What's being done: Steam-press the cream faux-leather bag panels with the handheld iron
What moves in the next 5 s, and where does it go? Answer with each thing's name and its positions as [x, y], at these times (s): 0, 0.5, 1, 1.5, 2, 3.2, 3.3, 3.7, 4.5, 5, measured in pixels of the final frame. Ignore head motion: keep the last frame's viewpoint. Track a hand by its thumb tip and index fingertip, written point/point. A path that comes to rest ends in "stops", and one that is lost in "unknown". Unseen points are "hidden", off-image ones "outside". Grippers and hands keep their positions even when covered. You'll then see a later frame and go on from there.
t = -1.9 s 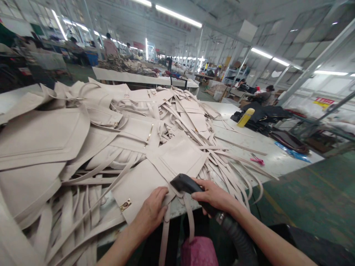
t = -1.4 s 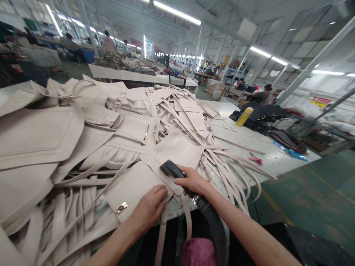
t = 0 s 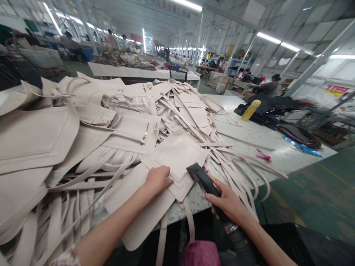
black handheld iron with hose: [205, 183] [202, 190] [199, 192] [200, 193] [183, 177] [202, 201] [200, 215] [205, 198] [249, 215] [252, 189]
cream bag panel with gold clasp: [161, 181] [161, 181] [162, 181] [164, 180] [158, 180] [158, 178] [157, 177] [157, 175] [159, 202] [161, 197]
left hand: [170, 180]/[167, 178] [165, 176]/[167, 176] [175, 182]/[174, 188] [159, 166]/[159, 173] [156, 195]/[166, 191] [165, 211]/[173, 194] [166, 208]/[173, 196] [169, 195]/[173, 198] [210, 213]/[219, 203] [205, 211]/[217, 201]
right hand: [208, 195]/[205, 173] [208, 209]/[203, 182] [205, 211]/[200, 185] [206, 212]/[200, 186] [185, 187]/[177, 176] [209, 223]/[201, 191] [213, 240]/[197, 205] [212, 222]/[206, 191] [257, 235]/[250, 207] [255, 198]/[245, 183]

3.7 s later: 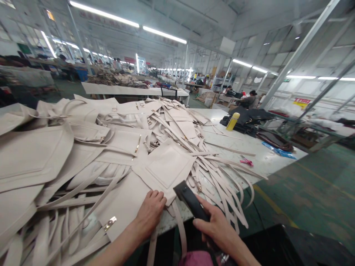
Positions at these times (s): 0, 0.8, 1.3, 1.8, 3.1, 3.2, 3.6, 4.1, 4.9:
black handheld iron with hose: [192, 202] [231, 214] [231, 189] [213, 189] [197, 160] [196, 161] [196, 167] [198, 183] [158, 186]
cream bag panel with gold clasp: [149, 186] [151, 212] [153, 208] [150, 209] [167, 203] [166, 204] [166, 206] [149, 215] [152, 222]
left hand: [160, 204]/[164, 207] [200, 219]/[208, 208] [195, 217]/[206, 206] [194, 215]/[205, 204] [184, 164]/[188, 162] [183, 164]/[188, 163] [184, 164]/[189, 162] [144, 179]/[146, 180] [140, 195]/[142, 191]
right hand: [197, 222]/[192, 195] [236, 229]/[232, 207] [233, 196]/[227, 185] [214, 194]/[210, 189] [197, 166]/[196, 159] [196, 167]/[195, 160] [195, 174]/[196, 165] [199, 190]/[201, 179] [161, 194]/[156, 180]

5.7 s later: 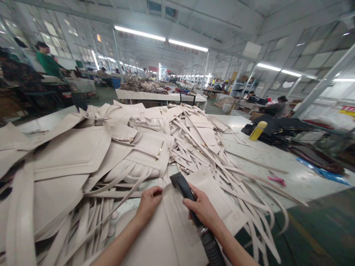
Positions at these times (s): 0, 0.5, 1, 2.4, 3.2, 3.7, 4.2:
black handheld iron with hose: [185, 190] [184, 203] [183, 198] [194, 209] [276, 218] [257, 253] [209, 249]
cream bag panel with gold clasp: [172, 231] [171, 232] [169, 233] [183, 244] [163, 182] [165, 206] [160, 208]
left hand: [162, 196]/[166, 194] [158, 200]/[167, 200] [157, 200]/[164, 200] [176, 206]/[175, 207] [196, 163]/[204, 159] [166, 240]/[181, 225] [161, 238]/[166, 238]
right hand: [185, 202]/[182, 183] [188, 218]/[179, 204] [186, 209]/[177, 198] [203, 233]/[193, 200] [283, 246]/[277, 212] outside/[258, 242] outside/[207, 238]

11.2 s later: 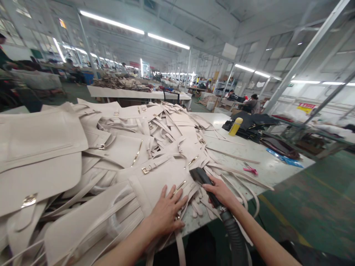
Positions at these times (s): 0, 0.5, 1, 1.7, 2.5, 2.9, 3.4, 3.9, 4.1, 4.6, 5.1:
black handheld iron with hose: [205, 181] [202, 192] [189, 157] [175, 173] [161, 175] [179, 214] [183, 172] [190, 226] [181, 225] [183, 232] [183, 228]
cream bag panel with zipper and straps: [136, 203] [133, 209] [134, 215] [144, 214] [134, 224] [142, 237] [148, 227] [144, 193] [142, 194] [143, 190] [145, 190]
left hand: [184, 229]/[190, 198] [179, 245]/[191, 209] [179, 256]/[192, 220] [187, 255]/[197, 228] [155, 221]/[162, 201] [128, 216]/[122, 213] [130, 204]/[133, 205] [126, 182]/[127, 183] [126, 181]/[126, 183] [126, 181]/[126, 181] [127, 181]/[127, 179]
right hand: [205, 186]/[202, 176] [204, 199]/[197, 185] [188, 163]/[187, 159] [177, 183]/[175, 169] [163, 189]/[163, 168] [184, 235]/[184, 204] [181, 175]/[181, 168] [199, 252]/[193, 216] [190, 248]/[184, 214] [198, 264]/[187, 223] [195, 260]/[184, 222]

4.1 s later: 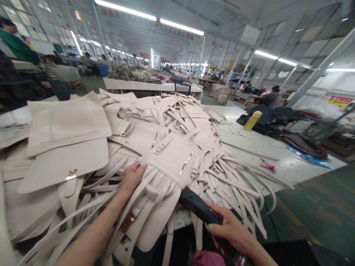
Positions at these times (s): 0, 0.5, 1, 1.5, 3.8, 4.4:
black handheld iron with hose: [200, 208] [202, 214] [201, 210] [211, 213] [224, 224] [187, 208]
cream bag panel with zipper and straps: [161, 177] [161, 175] [163, 174] [162, 173] [186, 204] [189, 215]
left hand: [146, 165]/[146, 167] [146, 165]/[146, 165] [147, 164]/[146, 163] [147, 165]/[146, 165] [171, 197]/[171, 182] [170, 194]/[170, 187]
right hand: [211, 228]/[202, 199] [218, 242]/[205, 207] [214, 239]/[202, 206] [224, 244]/[214, 208] [232, 265]/[218, 219] [200, 235]/[189, 196]

